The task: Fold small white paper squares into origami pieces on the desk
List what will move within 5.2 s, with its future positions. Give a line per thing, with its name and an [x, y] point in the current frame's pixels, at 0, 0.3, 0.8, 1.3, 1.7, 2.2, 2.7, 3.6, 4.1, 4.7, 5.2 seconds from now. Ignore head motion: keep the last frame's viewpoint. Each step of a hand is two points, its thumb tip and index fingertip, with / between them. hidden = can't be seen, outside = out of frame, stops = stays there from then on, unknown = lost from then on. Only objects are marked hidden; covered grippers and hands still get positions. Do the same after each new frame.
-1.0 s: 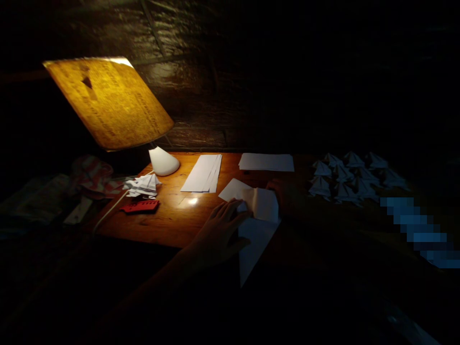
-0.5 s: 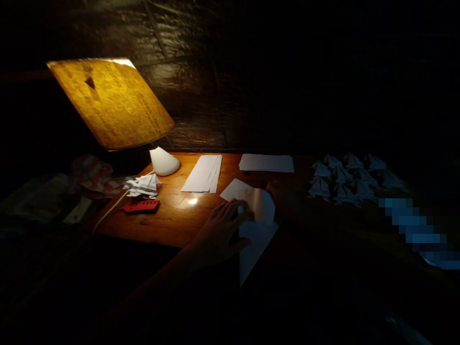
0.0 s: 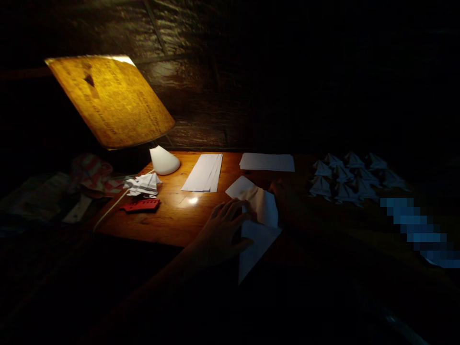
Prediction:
white paper square: [254, 243] [256, 244] [258, 244] [257, 244] [255, 245] [259, 223] [259, 223] [259, 223] [259, 223] [262, 224] [260, 230]
white paper strip: [257, 201] [258, 200] [259, 198] [264, 199] [260, 206] [264, 211] [206, 145] [248, 153] [266, 156] [265, 162] [265, 162]
red-handled knife: hidden hidden hidden hidden [282, 185] [284, 186] [284, 181] [301, 160] [311, 147] [269, 158] [273, 161]
left hand: [249, 241]/[254, 217] [251, 242]/[257, 209] [251, 242]/[257, 209] [251, 241]/[258, 210] [251, 246]/[257, 212] [248, 212]/[253, 204] [198, 151]/[201, 161] unknown
right hand: [271, 197]/[270, 196] [271, 199]/[268, 198] [271, 198]/[269, 195] [284, 196]/[280, 195] [294, 194]/[295, 194] [297, 198]/[297, 199] [300, 197]/[300, 198] [315, 158]/[313, 158] [327, 157]/[323, 154] [279, 160]/[279, 161] [270, 190]/[272, 185]

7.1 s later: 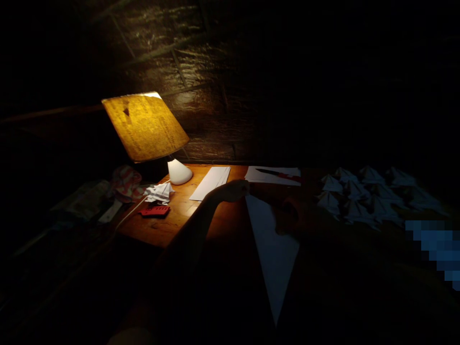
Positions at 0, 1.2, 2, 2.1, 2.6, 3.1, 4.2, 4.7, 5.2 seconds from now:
white paper square: [275, 251] [298, 242] [292, 170] [284, 180] [267, 187] [290, 183] [284, 202] [287, 217] [280, 226]
left hand: [246, 193]/[246, 194] [269, 182]/[263, 176] [255, 165]/[261, 168] [262, 170]/[259, 167] [261, 172]/[258, 172] [263, 182]/[263, 175] [295, 246]/[316, 222] [288, 263]/[298, 226] [286, 264]/[305, 258]
right hand: [278, 229]/[282, 211] [282, 205]/[293, 206] [314, 172]/[324, 183] [303, 177]/[314, 185] [286, 201]/[278, 194] [327, 168]/[327, 174] [315, 192]/[308, 187] [318, 219]/[306, 210] unknown

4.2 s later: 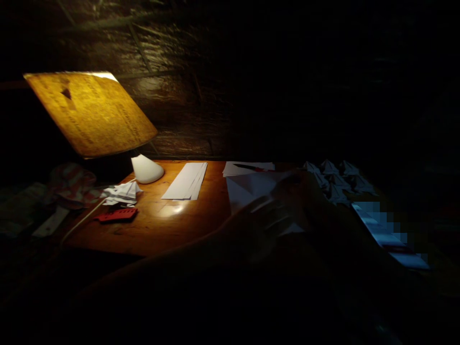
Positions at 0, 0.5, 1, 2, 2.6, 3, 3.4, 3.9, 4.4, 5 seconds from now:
white paper square: [260, 195] [263, 208] [256, 217] [259, 219] [261, 221] [261, 223] [260, 223] [260, 225] [264, 226] [263, 227]
left hand: [270, 233]/[286, 210] [264, 249]/[273, 216] [262, 250]/[278, 242] [245, 234]/[259, 225] [241, 235]/[254, 231] [237, 236]/[248, 231] [237, 240]/[247, 238] [241, 247]/[245, 246] [272, 254]/[267, 210] [271, 253]/[264, 210]
right hand: [286, 184]/[280, 179] [289, 207]/[279, 200] unknown

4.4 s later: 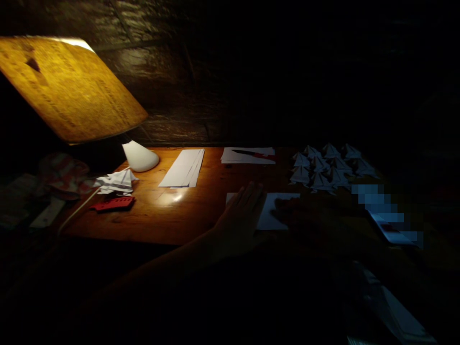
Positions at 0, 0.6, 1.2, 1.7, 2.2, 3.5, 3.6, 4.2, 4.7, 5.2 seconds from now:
white paper square: [264, 211] [264, 212] [264, 210] [259, 211] [255, 211] [263, 188] [266, 191] [257, 189] [251, 201] [254, 203]
left hand: [273, 237]/[267, 195] [272, 236]/[264, 196] [270, 233]/[262, 195] [244, 221]/[240, 193] [233, 211]/[238, 192] [261, 183]/[256, 186] [256, 186]/[254, 189] [257, 189]/[252, 179] [254, 175]/[252, 180] [258, 178]/[245, 188]
right hand: [293, 228]/[277, 220] [286, 234]/[277, 216] [271, 230]/[277, 194] [278, 226]/[282, 195] [284, 219]/[281, 201] [272, 181]/[276, 187] [277, 185]/[284, 189] [279, 182]/[272, 172] [267, 199]/[270, 203] [267, 191]/[276, 200]

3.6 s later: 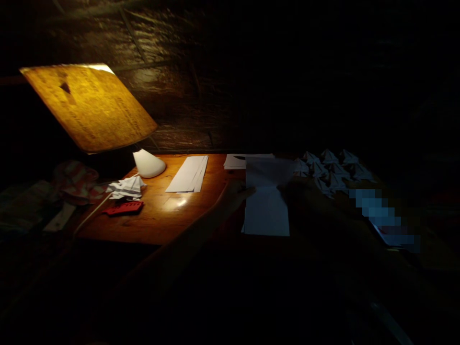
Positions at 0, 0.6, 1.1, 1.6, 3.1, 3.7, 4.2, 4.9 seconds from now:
white paper square: [267, 196] [258, 193] [253, 205] [255, 206] [264, 209] [271, 207] [269, 204] [266, 205]
left hand: [258, 191]/[256, 193] [258, 193]/[254, 184] [256, 180]/[253, 185] [259, 183]/[247, 193] [262, 191]/[254, 200] [261, 194]/[250, 204] [254, 187]/[241, 198] [254, 182]/[245, 197]
right hand: [277, 189]/[284, 193] [279, 187]/[272, 177] [268, 203]/[271, 207] [268, 195]/[276, 204] [273, 188]/[275, 192] [278, 174]/[281, 183] [276, 179]/[275, 176] [282, 195]/[278, 197]

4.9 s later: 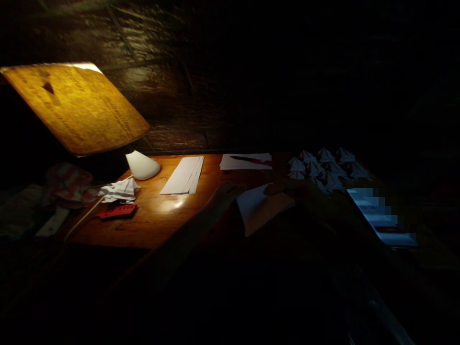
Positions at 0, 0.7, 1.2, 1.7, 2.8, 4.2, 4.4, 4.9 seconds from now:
white paper square: [262, 206] [263, 190] [255, 186] [263, 211] [262, 225] [263, 225] [262, 227] [259, 221]
left hand: [249, 183]/[241, 198] [253, 188]/[252, 185] [234, 172]/[236, 180] [257, 221]/[266, 206] [258, 225]/[250, 190] [253, 203]/[252, 184] [253, 204]/[254, 185] [254, 204]/[250, 181]
right hand: [278, 196]/[274, 199] [275, 192]/[272, 190] [269, 176]/[268, 180] [264, 181]/[269, 166] [257, 206]/[250, 202] [259, 209]/[251, 200] [258, 211]/[252, 193] [266, 224]/[262, 203]

